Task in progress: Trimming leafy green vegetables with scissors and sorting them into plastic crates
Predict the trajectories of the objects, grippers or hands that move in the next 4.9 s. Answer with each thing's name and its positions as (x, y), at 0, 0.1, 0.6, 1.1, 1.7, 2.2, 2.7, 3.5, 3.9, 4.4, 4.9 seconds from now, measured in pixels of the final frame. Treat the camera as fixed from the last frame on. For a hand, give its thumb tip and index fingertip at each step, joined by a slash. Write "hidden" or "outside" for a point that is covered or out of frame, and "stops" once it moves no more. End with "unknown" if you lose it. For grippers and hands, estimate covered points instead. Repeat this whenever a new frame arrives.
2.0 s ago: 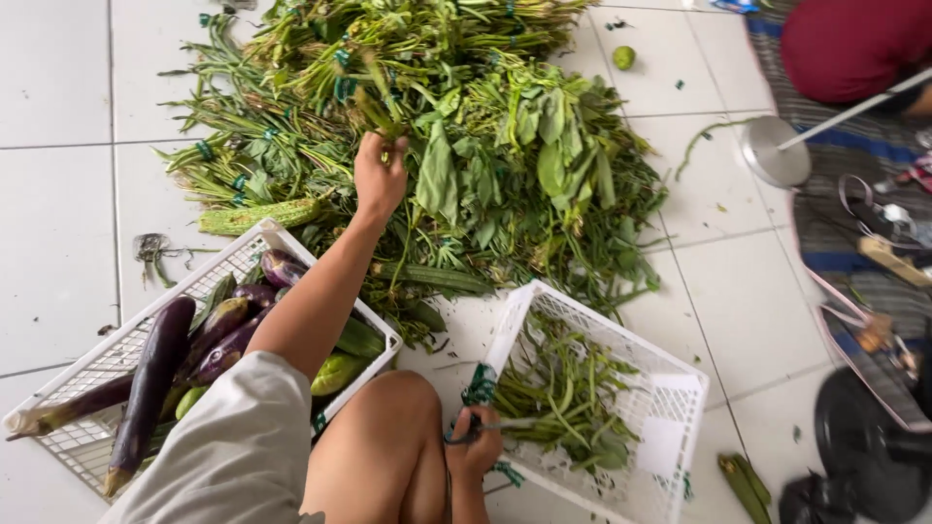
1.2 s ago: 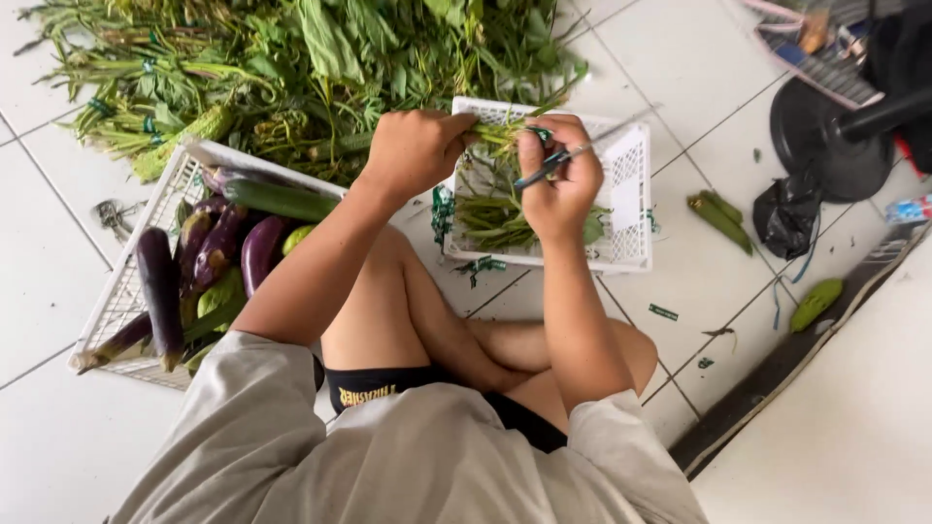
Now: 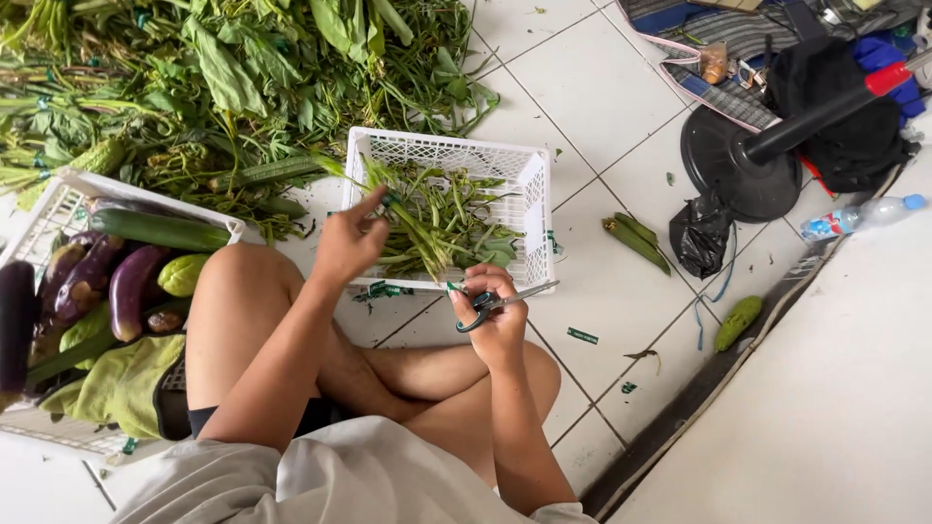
scissors with blue-black handles: (495, 304) (495, 307) (649, 343) (594, 324) (417, 311) (418, 311) (415, 313) (460, 310) (504, 312) (624, 301) (594, 285)
small bunch of thin green stems: (408, 226) (387, 209) (358, 179) (402, 202) (412, 217) (413, 236) (416, 245) (421, 272) (415, 268) (491, 172) (463, 246)
left hand: (380, 221)/(385, 196) (359, 201)/(359, 177) (344, 209)/(314, 147) (394, 229)/(385, 166) (401, 251)/(391, 184) (402, 277)/(398, 213) (405, 270)/(414, 229) (414, 301)/(418, 267) (414, 293)/(413, 296) (461, 198)/(470, 179) (458, 286)/(454, 264)
right hand: (451, 292)/(465, 285) (452, 300)/(466, 292) (640, 318)/(642, 319) (567, 307)/(575, 306) (410, 326)/(402, 328) (421, 320)/(403, 333) (398, 320)/(402, 335) (430, 288)/(451, 303) (476, 293)/(493, 304) (600, 286)/(609, 290) (586, 282)/(586, 279)

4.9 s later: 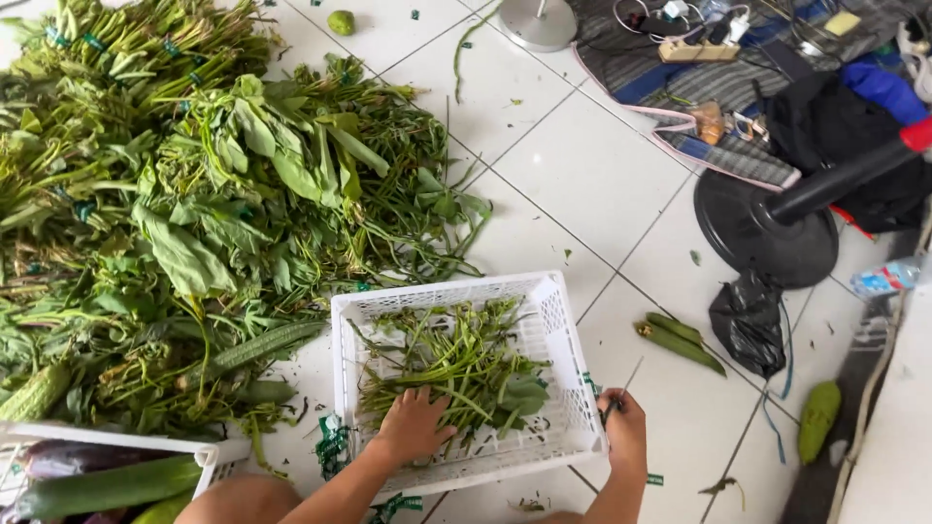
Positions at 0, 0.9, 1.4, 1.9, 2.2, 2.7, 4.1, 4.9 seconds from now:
scissors with blue-black handles: (612, 408) (567, 433) (386, 505) (220, 462) (161, 476) (87, 432) outside outside
left hand: (450, 431)/(443, 398) outside/(152, 486) outside outside outside outside outside outside
right hand: (602, 405)/(601, 399) (539, 421)/(557, 423) (363, 508)/(383, 494) (209, 484)/(243, 435) (147, 516)/(152, 477) (60, 411)/(90, 419) outside outside/(6, 433)

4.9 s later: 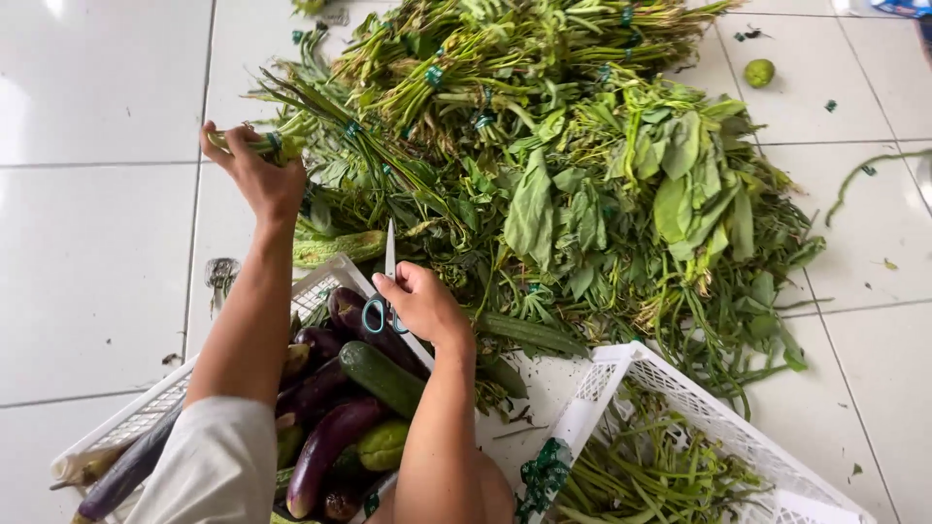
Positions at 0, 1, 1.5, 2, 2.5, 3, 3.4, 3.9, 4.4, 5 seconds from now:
scissors with blue-black handles: (387, 288) outside outside outside outside outside outside outside outside outside
bundle of pale green beans: (262, 144) (608, 283) (866, 387) outside outside (628, 432) (573, 383) outside outside outside
bunch of water spinach with narrow leaves: (323, 163) (720, 492) outside outside stops
right hand: (378, 279)/(391, 303) outside outside outside outside outside outside outside outside outside

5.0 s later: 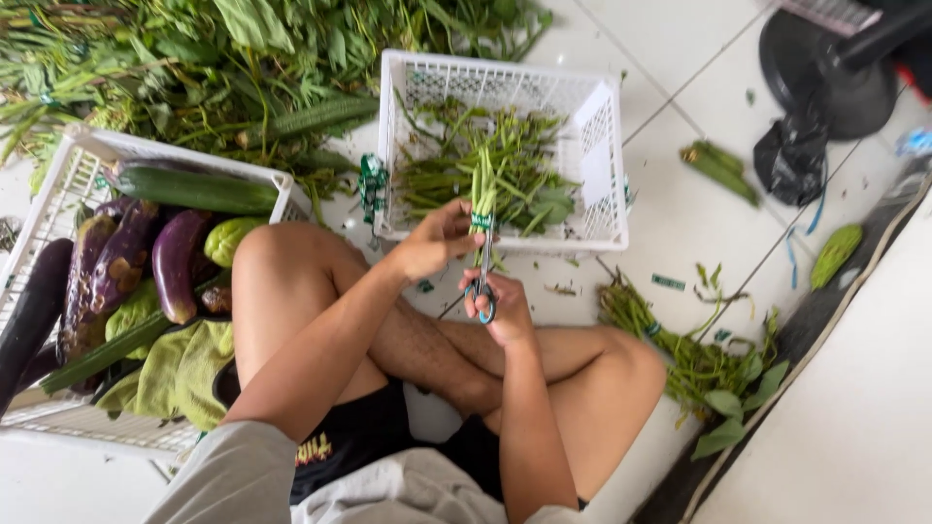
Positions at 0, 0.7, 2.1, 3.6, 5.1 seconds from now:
scissors with blue-black handles: (484, 277) (556, 272) (532, 267) (535, 268) (531, 280)
bundle of pale green beans: (482, 215) (497, 227) (511, 250) (511, 250) (499, 299)
left hand: (485, 237)/(484, 219) (491, 244)/(497, 245) (498, 264)/(500, 242) (499, 260)/(494, 245) (496, 301)/(469, 294)
right hand: (479, 299)/(466, 271) (533, 269)/(546, 270) (511, 260)/(522, 268) (513, 263)/(526, 263) (504, 284)/(523, 281)

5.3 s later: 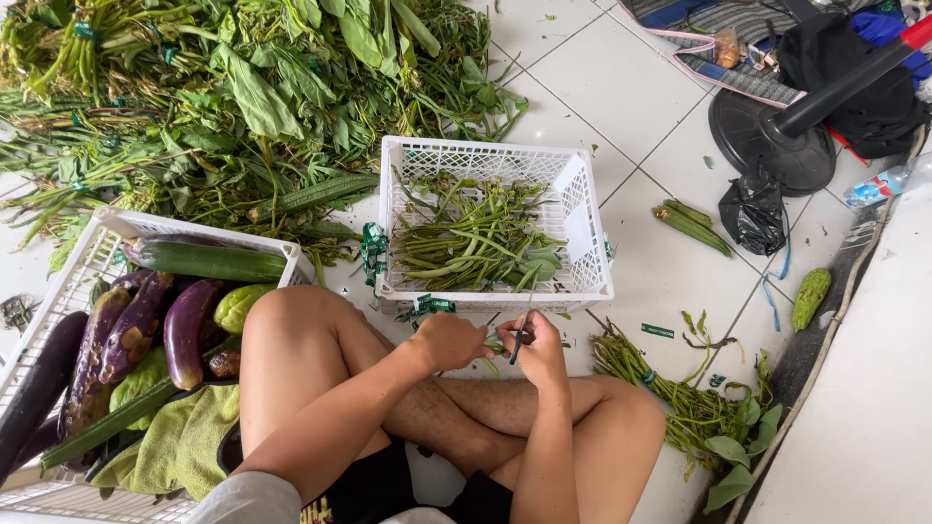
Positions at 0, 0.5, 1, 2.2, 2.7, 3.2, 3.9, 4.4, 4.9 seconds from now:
scissors with blue-black handles: (520, 332) (546, 322) (518, 334) (534, 332) (536, 328) (540, 331) (695, 406) (626, 445) (634, 443)
bundle of pale green beans: (492, 345) (510, 324) (539, 389) (456, 215) (469, 246) (475, 229) (475, 229) hidden hidden
bunch of water spinach with narrow leaves: (657, 380) (657, 380) (657, 380) (657, 380) (657, 380) (657, 380) (657, 380) (657, 380) (674, 358)
left hand: (488, 349)/(472, 337) (494, 321)/(484, 310) (494, 361)/(474, 346) (433, 226)/(433, 225) (455, 281)/(458, 271) (474, 285)/(466, 278) (467, 269)/(464, 268) (638, 354)/(633, 349) (654, 355)/(648, 345)
right hand: (500, 331)/(516, 330) (527, 317)/(544, 318) (498, 337)/(515, 331) (516, 330)/(528, 335) (521, 315)/(538, 323) (527, 307)/(542, 321) (675, 385)/(678, 386) (613, 422)/(617, 429) (617, 421)/(621, 430)

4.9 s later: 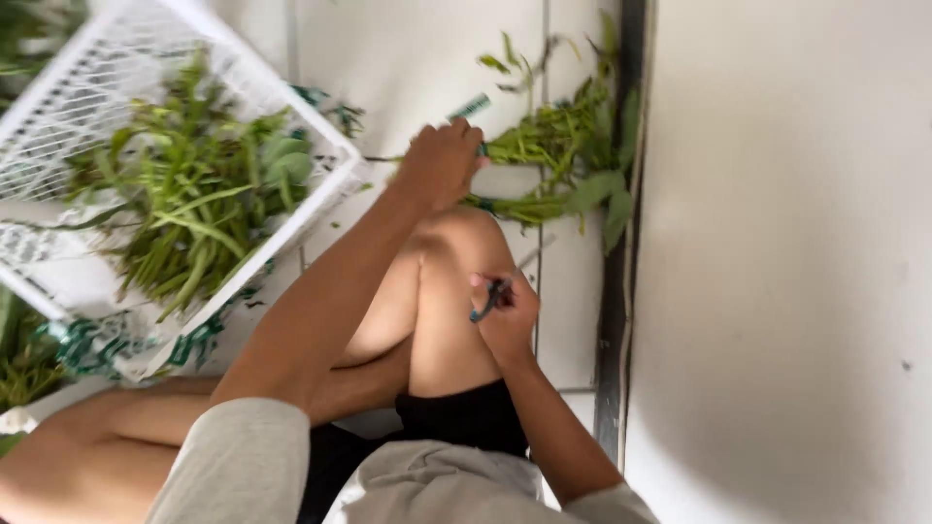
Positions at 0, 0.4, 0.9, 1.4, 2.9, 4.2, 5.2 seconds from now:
scissors with blue-black handles: (502, 288) (481, 283) (289, 301) (242, 345) (253, 325) (271, 271) (272, 270)
bunch of water spinach with narrow leaves: (502, 146) (192, 157) (92, 231) (124, 230) (88, 270) (136, 235) (161, 236)
left hand: (479, 163)/(469, 152) (163, 205)/(174, 193) (162, 257)/(132, 214) (200, 276)/(153, 221) (154, 302)/(167, 307) (189, 278)/(163, 237) (210, 284)/(183, 238)
right hand: (474, 282)/(484, 286) (439, 283)/(467, 276) (253, 300)/(275, 306) (228, 368)/(265, 353) (248, 345)/(285, 343) (244, 311)/(286, 239) (245, 311)/(268, 239)

